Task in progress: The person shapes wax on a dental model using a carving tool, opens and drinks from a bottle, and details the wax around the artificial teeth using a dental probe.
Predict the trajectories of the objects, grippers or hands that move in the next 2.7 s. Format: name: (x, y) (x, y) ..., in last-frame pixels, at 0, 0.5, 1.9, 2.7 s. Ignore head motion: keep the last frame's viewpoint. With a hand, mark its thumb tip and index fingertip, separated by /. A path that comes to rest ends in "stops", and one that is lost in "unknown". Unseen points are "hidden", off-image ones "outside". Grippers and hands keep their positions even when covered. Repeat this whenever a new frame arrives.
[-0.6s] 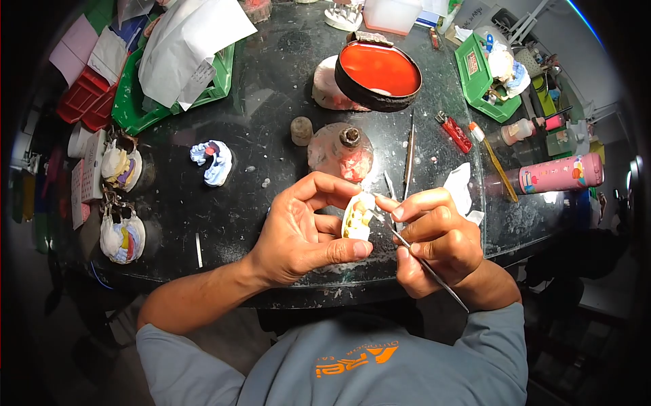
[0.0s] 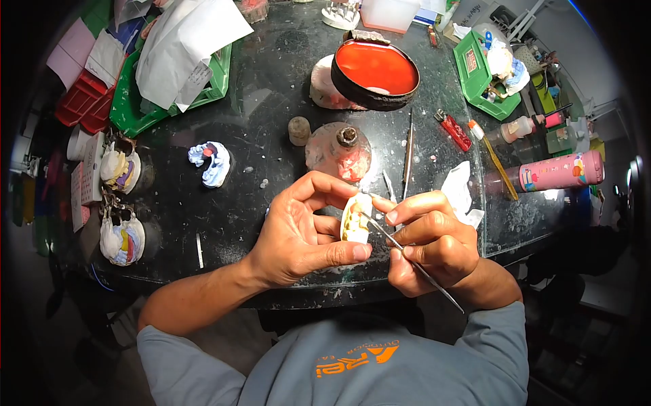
metal wax carving tool: (413, 262) (413, 261) (427, 259) (411, 191)
right hand: (393, 243)/(411, 251) (394, 242)/(412, 251) (398, 237)/(426, 246) (388, 206)/(399, 169)

